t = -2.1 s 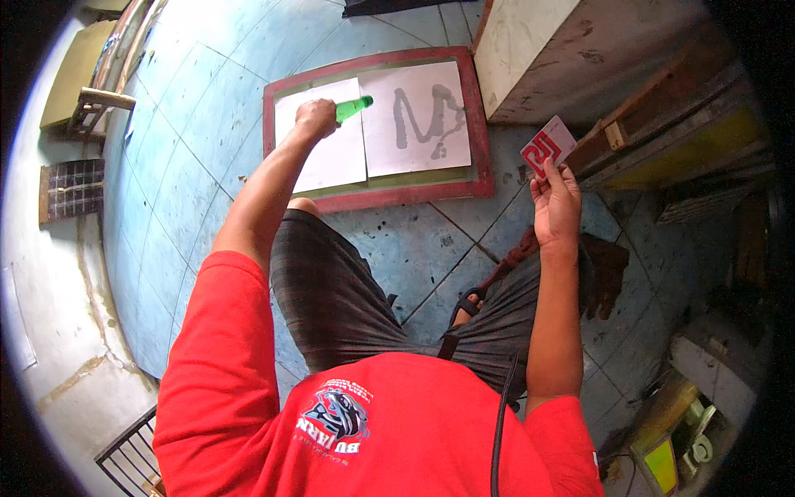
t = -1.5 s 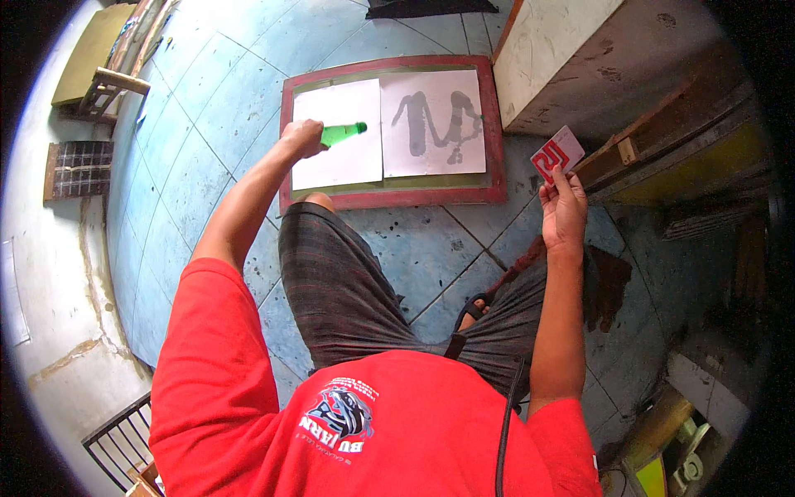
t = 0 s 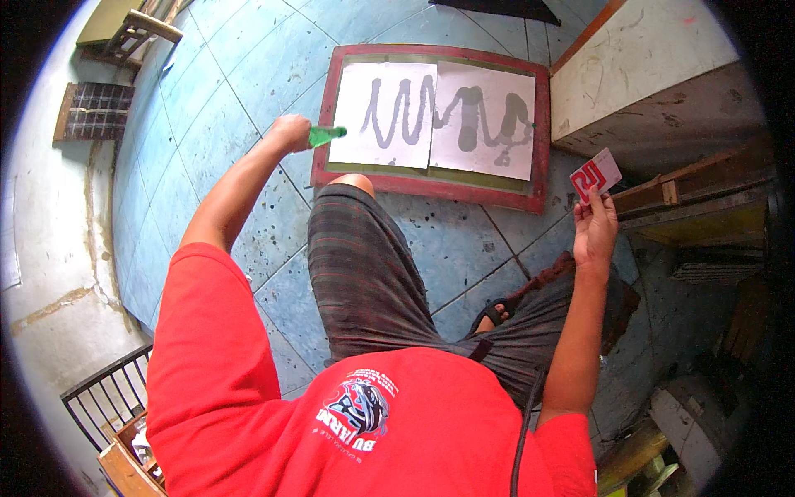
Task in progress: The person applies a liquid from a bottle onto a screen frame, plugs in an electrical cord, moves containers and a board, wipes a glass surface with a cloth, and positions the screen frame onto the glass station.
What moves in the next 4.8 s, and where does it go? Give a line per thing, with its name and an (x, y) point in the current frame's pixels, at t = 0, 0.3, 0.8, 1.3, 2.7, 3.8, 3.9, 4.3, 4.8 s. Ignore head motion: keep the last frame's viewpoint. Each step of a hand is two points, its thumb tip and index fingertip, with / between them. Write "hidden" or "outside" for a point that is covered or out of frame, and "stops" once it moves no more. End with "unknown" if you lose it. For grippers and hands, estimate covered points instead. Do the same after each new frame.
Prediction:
green plastic bottle: (322, 135) (306, 102) (301, 102) (317, 159) (440, 101) (397, 94) (380, 95) (313, 104) (356, 139)
red and white card: (595, 175) (592, 174) (593, 173) (588, 167) (620, 188) (624, 189) (620, 186) (614, 181) (605, 173)
left hand: (305, 142)/(297, 135) (295, 115)/(287, 111) (290, 115)/(283, 112) (303, 172)/(291, 165) (432, 105)/(420, 101) (398, 96)/(379, 93) (381, 97)/(363, 95) (317, 106)/(302, 109) (359, 145)/(335, 143)
right hand: (595, 188)/(594, 187) (594, 187)/(594, 186) (595, 187)/(595, 186) (590, 179)/(590, 177) (614, 201)/(614, 200) (617, 201)/(616, 201) (614, 198)/(614, 198) (611, 194)/(610, 193) (603, 186)/(604, 184)

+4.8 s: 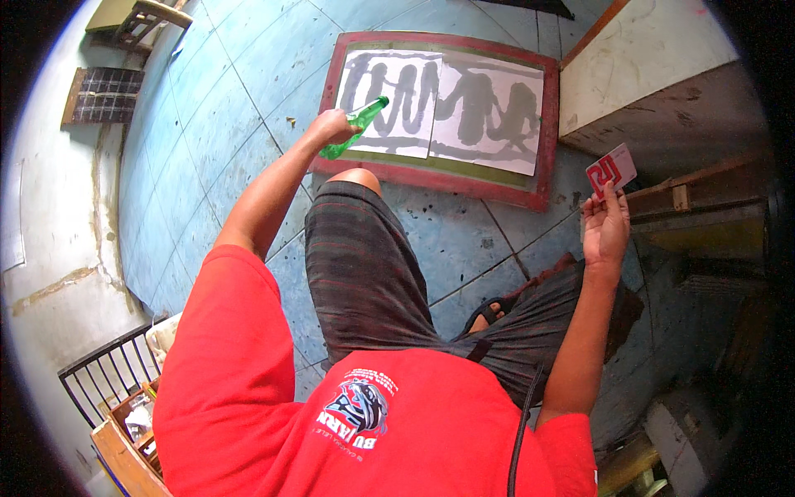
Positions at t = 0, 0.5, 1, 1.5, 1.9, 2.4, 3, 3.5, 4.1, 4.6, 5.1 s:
green plastic bottle: (355, 125) (363, 162) (409, 114) (349, 141) (310, 200) (303, 200) (309, 206) (309, 206) (309, 206) hidden hidden
red and white card: (611, 170) (610, 170) (617, 180) (603, 167) (576, 159) (545, 182) (531, 197) (591, 205) hidden hidden hidden
left hand: (360, 132)/(336, 129) (348, 175)/(335, 171) (410, 122)/(389, 116) (361, 160)/(355, 149) (361, 218)/(352, 213) (368, 221)/(357, 214) (336, 240)/(332, 228) (325, 325)/(300, 277) (404, 397)/(375, 359) outside (639, 484)/(643, 474)
right hand: (610, 186)/(611, 183) (610, 185)/(611, 184) (616, 195)/(617, 194) (604, 184)/(606, 183) (582, 174)/(581, 174) (542, 186)/(542, 190) (526, 204)/(527, 205) (635, 265)/(628, 256) outside outside outside

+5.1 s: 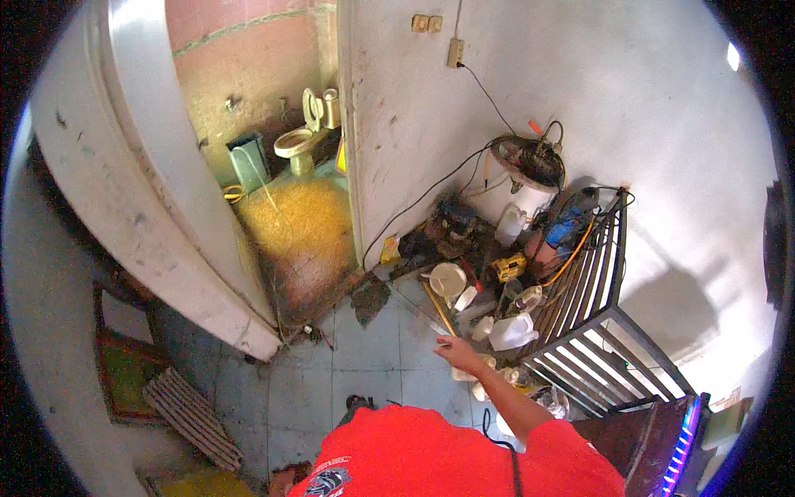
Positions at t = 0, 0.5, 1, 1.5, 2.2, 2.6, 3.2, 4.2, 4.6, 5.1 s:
black power plug with cord: (461, 65) (461, 65) (459, 65) (457, 65) (463, 76) (448, 72) (490, 81) hidden hidden hidden
black power plug with cord: hidden hidden hidden hidden hidden hidden hidden hidden (518, 179) (474, 87)
left hand: (290, 454)/(288, 458) (302, 301)/(297, 302) (320, 330)/(313, 333) (316, 306)/(306, 302) (452, 71)/(461, 58) (454, 69)/(458, 60) (453, 66)/(456, 59) (457, 69)/(468, 59) (454, 70)/(466, 55) (451, 69)/(458, 48)
right hand: (436, 351)/(438, 341) (453, 118)/(456, 116) (438, 49)/(448, 44) (447, 54)/(455, 48) (456, 69)/(458, 69) (455, 72)/(456, 72) (490, 82)/(490, 81) (520, 183)/(525, 184) (519, 180)/(523, 180) (478, 89)/(480, 89)

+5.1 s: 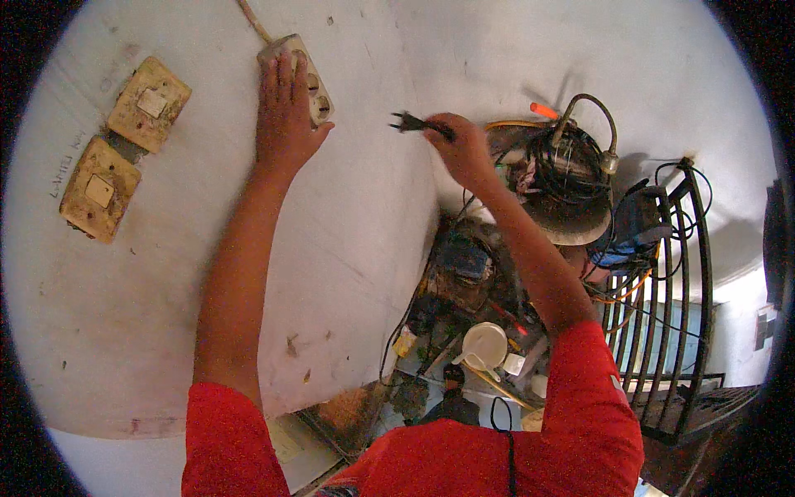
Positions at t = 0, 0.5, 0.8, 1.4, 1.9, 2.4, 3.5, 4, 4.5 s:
black power plug with cord: (412, 123) (331, 102) (327, 104) (326, 108) (327, 103) (330, 102) (340, 205) (340, 205) hidden
left hand: (328, 118)/(304, 58) (327, 117)/(307, 56) (325, 120)/(305, 60) (243, 152)/(167, 108) (308, 125)/(298, 64) (328, 158)/(277, 102) (368, 424)/(366, 410) (443, 485)/(438, 482) outside
right hand: (428, 133)/(431, 126) (352, 108)/(357, 102) (345, 107)/(349, 101) (349, 106)/(356, 103) (350, 104)/(356, 104) (347, 107)/(351, 107) outside outside unknown

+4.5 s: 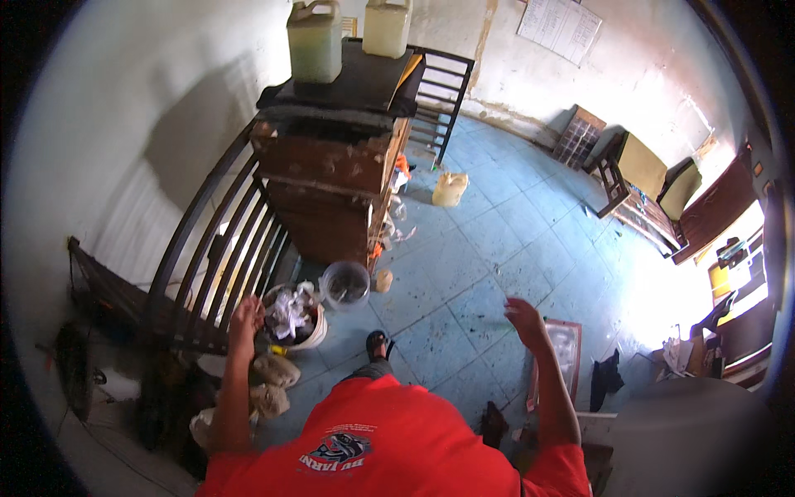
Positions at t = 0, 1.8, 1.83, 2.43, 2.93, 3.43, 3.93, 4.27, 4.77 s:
greenish plastic jerrycan: (316, 45) (323, 47) (321, 49) (311, 62) (415, 94) (464, 138) (453, 202) stops
cream plastic jerrycan: (386, 26) (420, 20) (425, 21) (522, 102) (529, 140) (485, 152) (458, 167) (455, 177) (455, 174)
left hand: (251, 301)/(259, 303) (319, 10)/(311, 18) (315, 10)/(308, 19) (308, 19)/(294, 20) (423, 28)/(402, 37) (473, 136)/(461, 140) (462, 202)/(455, 208) (464, 205)/(457, 210) (469, 207)/(465, 213)
right hand: (508, 313)/(509, 300) (421, 10)/(423, 13) (428, 12)/(428, 14) (534, 105)/(532, 105) (537, 143)/(535, 143) (495, 153)/(494, 151) (466, 170)/(464, 168) (464, 177)/(461, 176) (465, 176)/(461, 173)

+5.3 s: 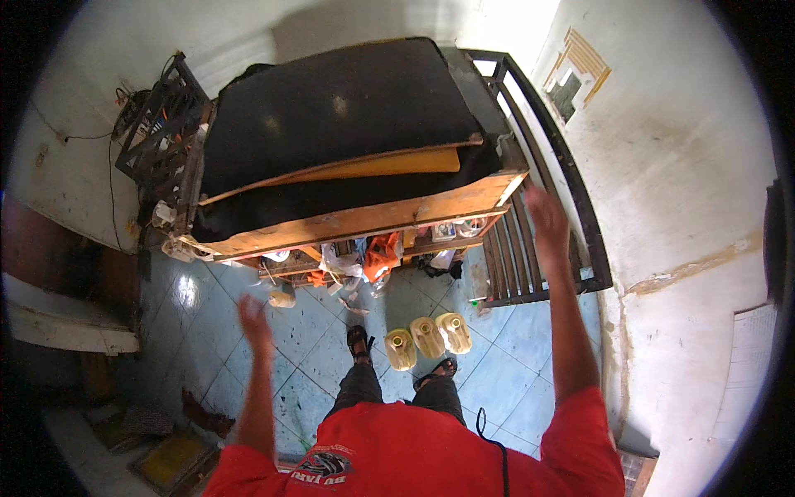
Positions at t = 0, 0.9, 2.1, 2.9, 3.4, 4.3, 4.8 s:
black padded board: (342, 130) (339, 110) (626, 323) (555, 365) (535, 336) (529, 313) (529, 313)
left hand: (260, 299)/(252, 291) (220, 151)/(215, 158) (504, 357)/(499, 361) (298, 409)/(295, 409) (321, 456)/(319, 454) (320, 455)/(317, 456) (214, 322)/(205, 313)
right hand: (529, 207)/(528, 197) (485, 21)/(499, 35) unknown

